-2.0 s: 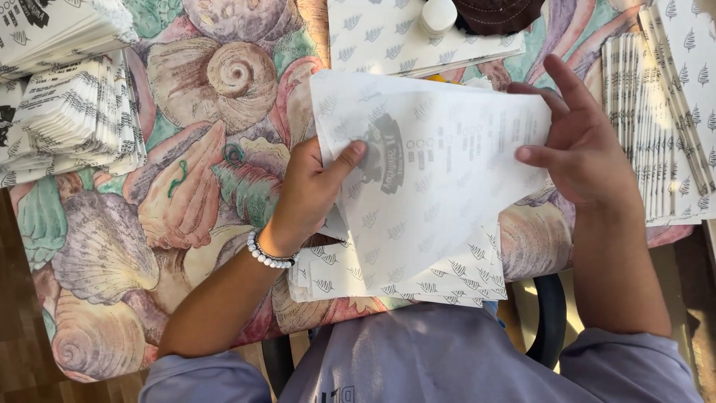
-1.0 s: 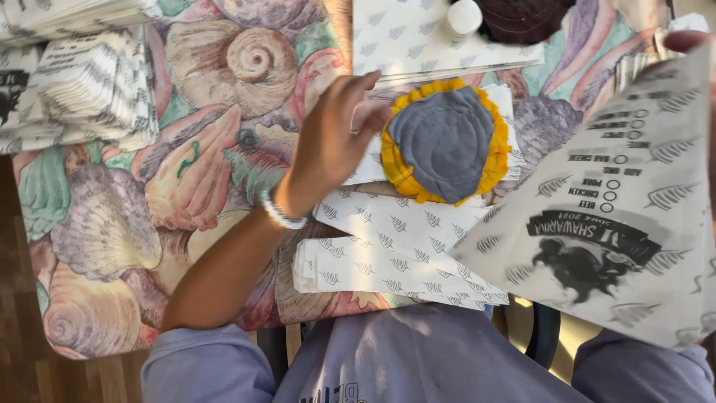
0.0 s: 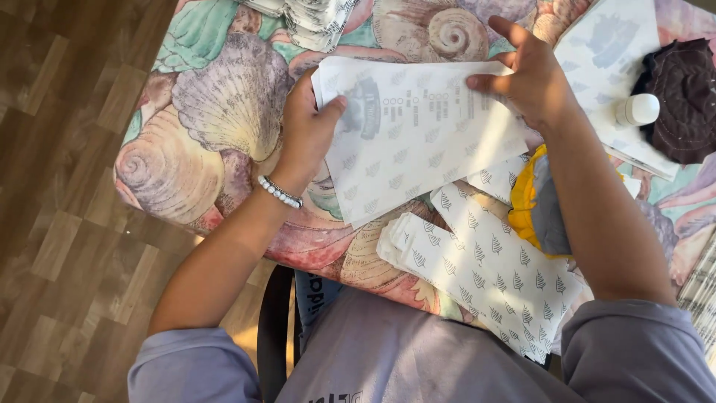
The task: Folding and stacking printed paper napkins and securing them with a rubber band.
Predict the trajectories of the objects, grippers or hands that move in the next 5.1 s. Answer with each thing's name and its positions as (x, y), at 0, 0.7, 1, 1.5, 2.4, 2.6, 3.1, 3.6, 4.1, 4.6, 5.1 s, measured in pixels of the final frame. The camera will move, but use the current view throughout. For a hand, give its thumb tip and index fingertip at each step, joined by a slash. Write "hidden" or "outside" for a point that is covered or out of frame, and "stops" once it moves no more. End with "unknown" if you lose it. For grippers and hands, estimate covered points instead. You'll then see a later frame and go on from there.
left hand: (343, 97)/(340, 72) (336, 93)/(334, 63) (334, 95)/(336, 65) (331, 98)/(334, 61) (333, 86)/(347, 71) (333, 86)/(345, 73) (326, 85)/(345, 75) (319, 83)/(339, 80) (325, 86)/(339, 80) (318, 83)/(340, 78) (327, 84)/(338, 84)
right hand: (469, 82)/(493, 23) (462, 87)/(462, 70) (467, 81)/(465, 69) (470, 78)/(467, 68) (465, 82)/(462, 72) (465, 81)/(463, 71) (462, 84)/(461, 72) stops

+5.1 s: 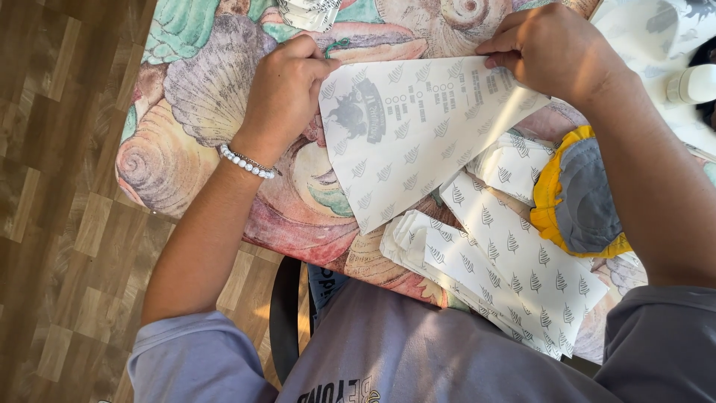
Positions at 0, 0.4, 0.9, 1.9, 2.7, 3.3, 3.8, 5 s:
white printed paper sheet: (416, 131) (416, 135) (415, 141) (433, 162) (447, 172) (451, 161) (435, 158) (432, 150)
left hand: (326, 69)/(338, 68) (319, 74)/(342, 64) (327, 80)/(347, 75) (353, 116)/(358, 110) (423, 105)/(420, 105) (418, 115)/(410, 124) (340, 43)/(344, 26) (341, 87)/(341, 87)
right hand: (499, 56)/(480, 50) (499, 64)/(475, 54) (510, 74)/(458, 68) (514, 81)/(462, 89) (516, 90)/(470, 91) (506, 80)/(468, 79) (510, 74)/(465, 76) (505, 69)/(477, 65)

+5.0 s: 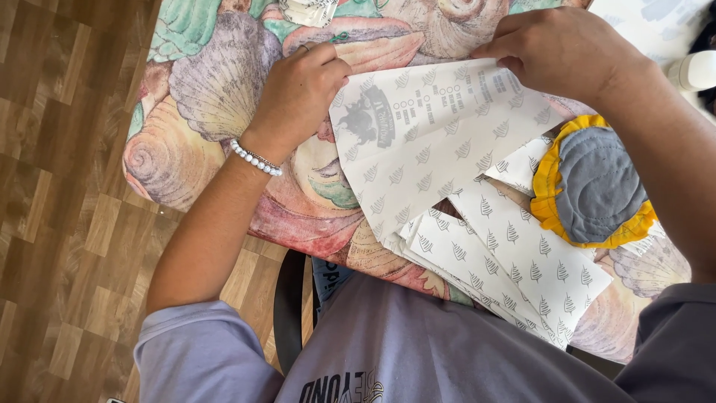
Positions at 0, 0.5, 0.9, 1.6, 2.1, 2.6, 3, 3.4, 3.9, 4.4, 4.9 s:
left hand: (341, 79)/(341, 79) (342, 77)/(339, 83) (334, 76)/(346, 74) (352, 86)/(349, 84) (349, 71)/(349, 58) (393, 114)/(404, 77) (395, 109)/(413, 65) (397, 110)/(414, 66) (396, 112)/(424, 66) stops
right hand: (503, 58)/(474, 55) (458, 65)/(443, 56) (465, 66)/(439, 63) (464, 70)/(407, 74) (460, 74)/(407, 74) (511, 55)/(460, 63) (523, 53)/(473, 47) (530, 56)/(474, 53) (506, 71)/(461, 65) (520, 69)/(476, 68) (483, 71)/(442, 59)

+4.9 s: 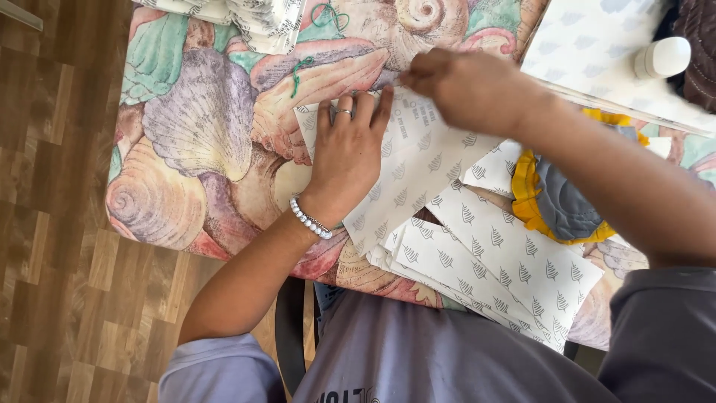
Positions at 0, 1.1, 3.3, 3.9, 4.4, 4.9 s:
white printed paper sheet: (397, 154) (396, 160) (399, 54) (368, 54) (379, 63) (386, 70)
left hand: (365, 129)/(386, 86) (407, 112)/(409, 90) (325, 37)/(331, 44) (309, 82)/(306, 60) (288, 77)/(295, 42) (296, 84)/(300, 57)
right hand: (445, 83)/(404, 74) (489, 79)/(464, 72) outside (409, 84)/(398, 53) (410, 101)/(401, 53) (477, 11)/outside

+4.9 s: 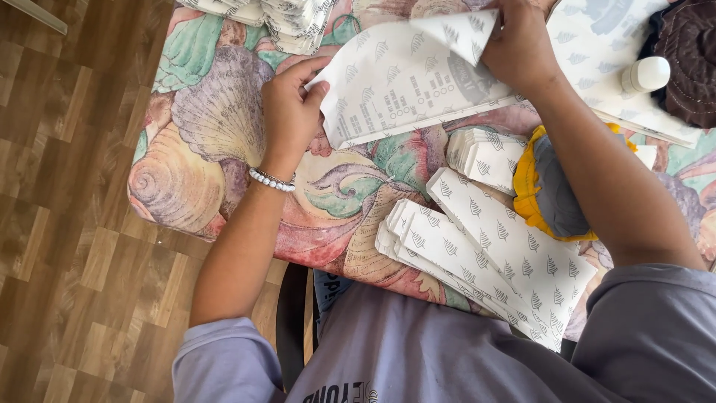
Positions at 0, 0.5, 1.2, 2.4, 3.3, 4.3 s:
white printed paper sheet: (405, 78) (410, 71) (409, 73) (426, 83) (439, 80) (428, 84)
left hand: (324, 85)/(330, 60) (328, 80)/(329, 51) (330, 83)/(338, 55) (355, 144)/(364, 132) (355, 148)/(366, 137) (349, 146)/(367, 147)
right hand: (487, 33)/(490, 22) (470, 38)/(480, 28) (419, 120)/(412, 108) (424, 111)/(423, 122) (404, 127)/(398, 123) (430, 118)/(419, 120)

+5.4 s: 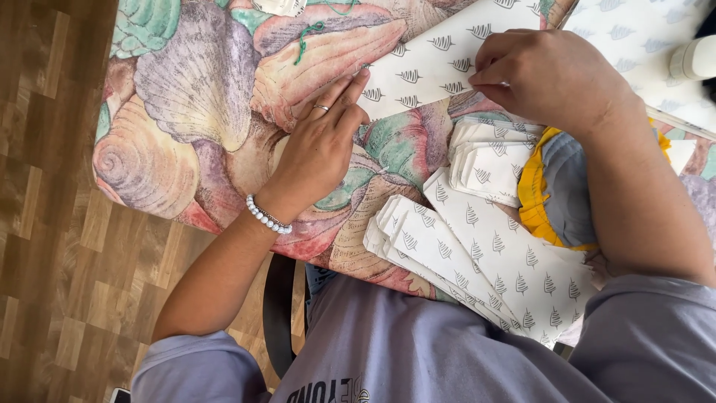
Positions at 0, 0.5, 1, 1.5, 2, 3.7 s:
left hand: (341, 127)/(360, 129) (345, 127)/(362, 126) (347, 126)/(361, 126) (346, 133)/(383, 116) (357, 121)/(383, 117) (342, 126)/(424, 95)
right hand: (483, 84)/(478, 86) (498, 66)/(515, 84) (500, 78)/(513, 87) (470, 92)/(440, 96) (483, 91)/(480, 89) (455, 78)/(441, 81)

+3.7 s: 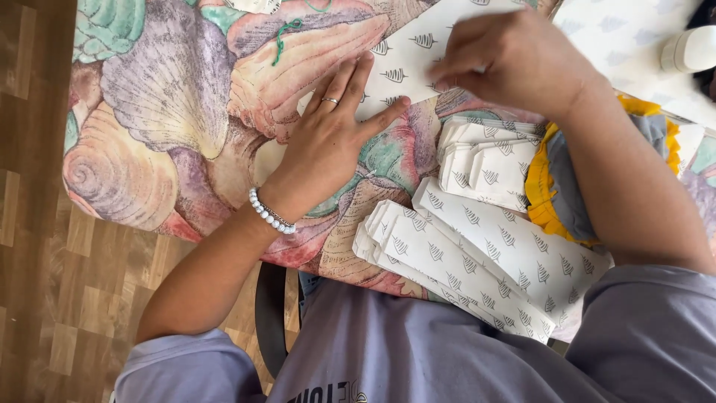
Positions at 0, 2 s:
white printed paper sheet: (420, 58) (447, 65)
left hand: (325, 130)/(409, 96) (395, 124)/(375, 113)
right hand: (441, 77)/(426, 80) (518, 71)/(523, 5)

